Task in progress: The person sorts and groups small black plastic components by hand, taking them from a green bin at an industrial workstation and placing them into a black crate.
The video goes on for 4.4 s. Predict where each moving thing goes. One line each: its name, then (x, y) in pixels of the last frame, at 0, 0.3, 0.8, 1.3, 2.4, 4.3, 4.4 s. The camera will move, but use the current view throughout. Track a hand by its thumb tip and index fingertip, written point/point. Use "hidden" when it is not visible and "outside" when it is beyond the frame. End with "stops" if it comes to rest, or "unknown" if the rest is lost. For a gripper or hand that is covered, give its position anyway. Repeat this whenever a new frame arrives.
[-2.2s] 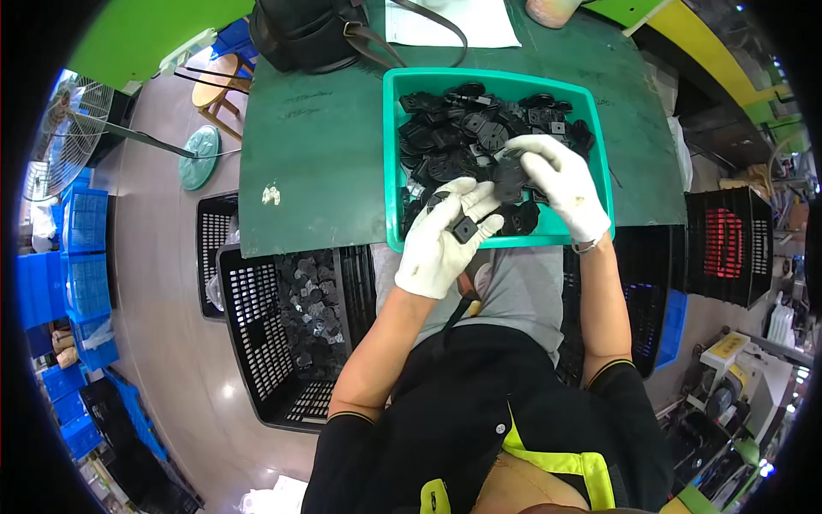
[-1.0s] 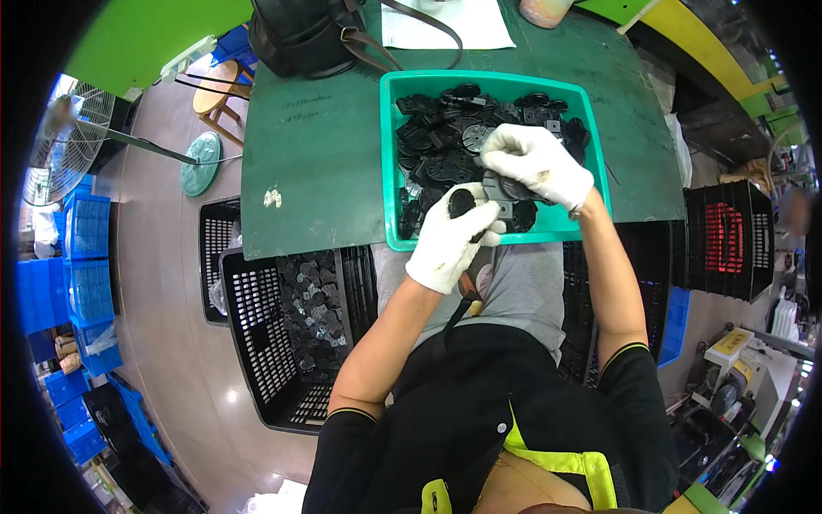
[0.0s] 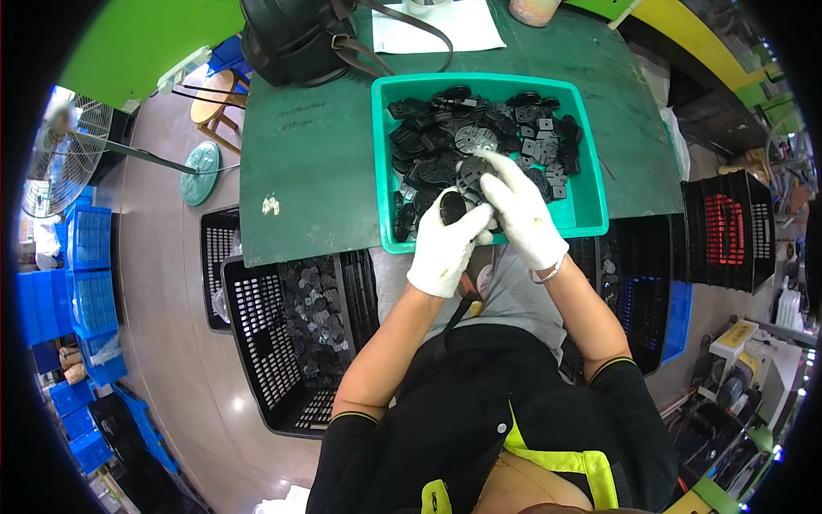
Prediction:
stack of black plastic parts: (474, 180) (529, 181) hidden hidden hidden hidden hidden
stack of black plastic parts: hidden hidden hidden (553, 180) (557, 178) (537, 191) (540, 189)
left hand: (484, 207)/(481, 200) (483, 205)/(482, 188) (438, 182)/(465, 182) (409, 177)/(464, 179) (448, 190)/(467, 179) (454, 198)/(449, 171) (455, 198)/(449, 171)
right hand: (484, 178)/(478, 156) (538, 183)/(522, 170) (633, 265)/(621, 261) (544, 195)/(565, 180) (556, 150)/(561, 152) (505, 185)/(509, 173) (523, 175)/(525, 167)

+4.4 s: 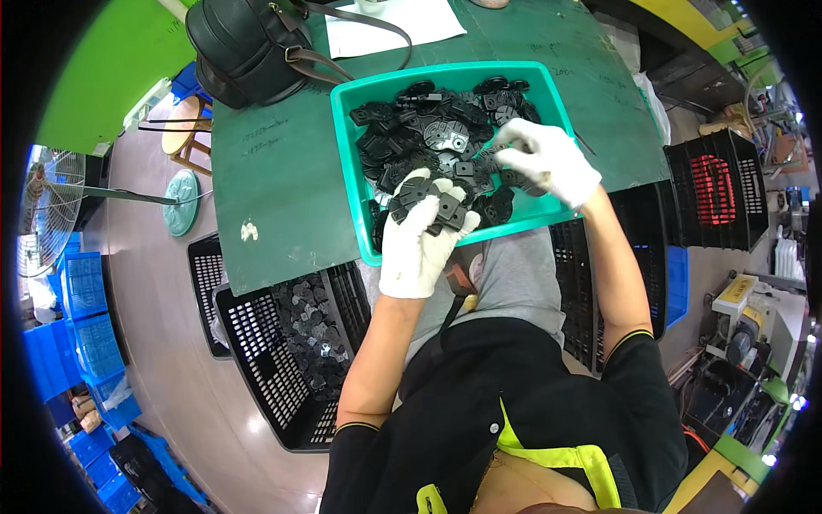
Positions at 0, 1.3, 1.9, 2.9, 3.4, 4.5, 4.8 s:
bunch of black plastic parts: (428, 206) (435, 206) (424, 208) (431, 206) (443, 201) (328, 338) (424, 296)
stack of black plastic parts: (519, 177) (490, 178) (516, 218) (486, 179) (625, 242) hidden hidden
left hand: (431, 200)/(423, 172) (418, 189)/(425, 169) (439, 203)/(432, 178) (445, 205)/(431, 177) (400, 185)/(427, 165) (330, 340)/(326, 313) (408, 302)/(418, 255)
right hand: (500, 166)/(501, 156) (491, 203)/(502, 165) (499, 183)/(492, 171) (496, 184)/(500, 151) (625, 235)/(626, 233) (513, 142)/(515, 109) (476, 275)/(475, 233)

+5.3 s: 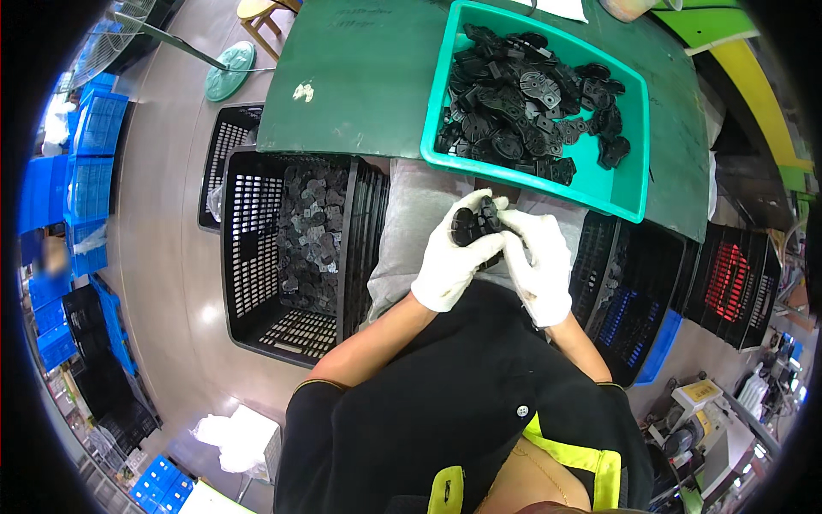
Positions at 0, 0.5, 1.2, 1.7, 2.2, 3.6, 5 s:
bunch of black plastic parts: (477, 227) (402, 234) hidden hidden hidden hidden hidden
flat black plastic part: hidden hidden (609, 154) (592, 136) (535, 145) (500, 138) (484, 151)
stack of black plastic parts: hidden hidden hidden hidden hidden (555, 114) (505, 126)
left hand: (500, 238)/(487, 191) (421, 226)/(409, 202) (336, 214)/(329, 199) (481, 135)/(490, 123) (490, 116)/(521, 114) (469, 105)/(502, 104) (474, 109)/(494, 93)
right hand: (505, 239)/(506, 217) (484, 261)/(478, 243) (613, 170)/(615, 153) (606, 146)/(608, 130) (541, 168)/(551, 147) (567, 131)/(560, 125) (541, 145)/(552, 121)

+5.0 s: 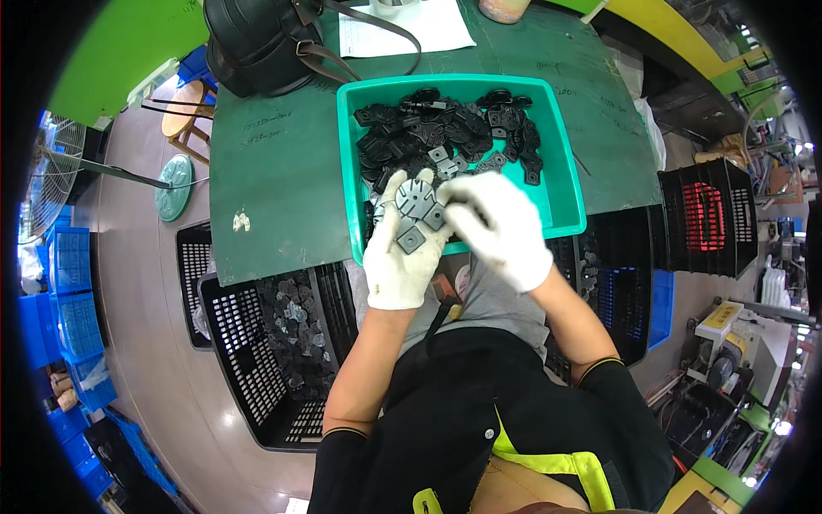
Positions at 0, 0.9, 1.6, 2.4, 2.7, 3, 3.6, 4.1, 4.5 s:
right hand: (459, 208)/(461, 180) (522, 163)/(515, 168) (453, 203)/(457, 189) (521, 165)/(525, 139) (499, 183)/(499, 147) (435, 219)/(439, 174) (525, 191)/(531, 169) (508, 182)/(506, 167) (438, 209)/(455, 188)

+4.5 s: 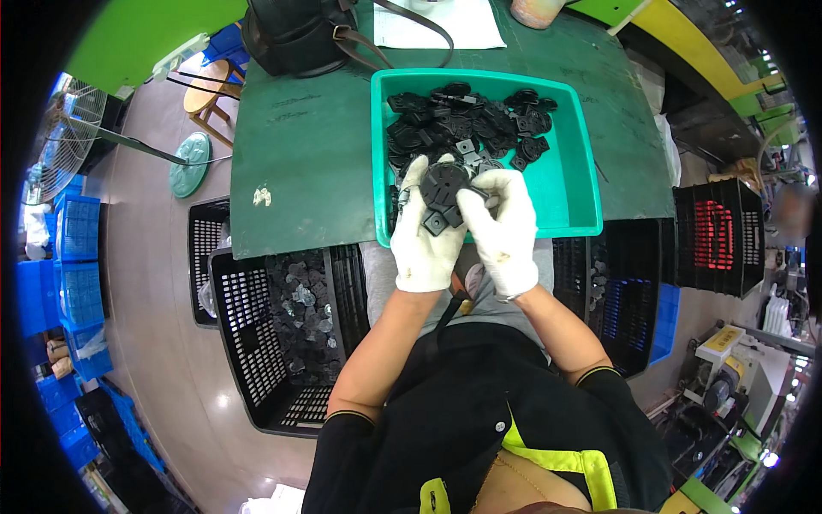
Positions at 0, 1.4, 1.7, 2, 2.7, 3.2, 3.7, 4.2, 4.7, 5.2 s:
stack of black plastic parts: (446, 190) (454, 204) (525, 177) (626, 255) hidden hidden hidden hidden hidden hidden
stack of black plastic parts: hidden hidden hidden hidden hidden (500, 170) (504, 169) (459, 191) stops
left hand: (408, 185)/(422, 158) (419, 187)/(439, 162) (420, 188)/(439, 160) (407, 186)/(428, 161) (380, 192)/(423, 185) (387, 190)/(429, 177) (406, 187)/(436, 172) (425, 187)/(435, 164) stops
right hand: (464, 197)/(482, 178) (453, 227)/(468, 169) (535, 198)/(534, 166) (638, 257)/(632, 245) (507, 196)/(511, 175) (507, 184)/(514, 154) (511, 185)/(524, 160) (492, 175)/(491, 151) (504, 199)/(501, 179) (515, 171)/(514, 158)

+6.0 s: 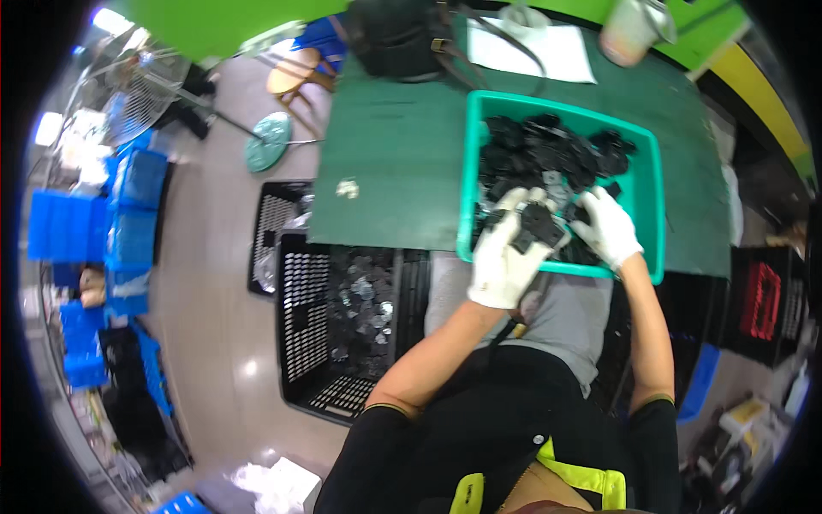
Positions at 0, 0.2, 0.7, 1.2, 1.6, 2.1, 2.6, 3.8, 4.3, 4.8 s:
flat black plastic part: hidden hidden hidden hidden hidden hidden hidden (571, 201) (602, 198) (600, 199)
left hand: (502, 214)/(515, 191) (507, 214)/(517, 190) (496, 216)/(510, 190) (519, 216)/(533, 193) (510, 212)/(525, 192) (518, 210)/(533, 192) stops
right hand: (573, 225)/(578, 206) (575, 218)/(581, 199) (580, 199)/(583, 174) (588, 221)/(598, 196) (583, 220)/(588, 204) (601, 192)/(599, 182) (597, 218)/(593, 205) (581, 207)/(577, 193) (608, 209)/(609, 176) (603, 216)/(609, 192)

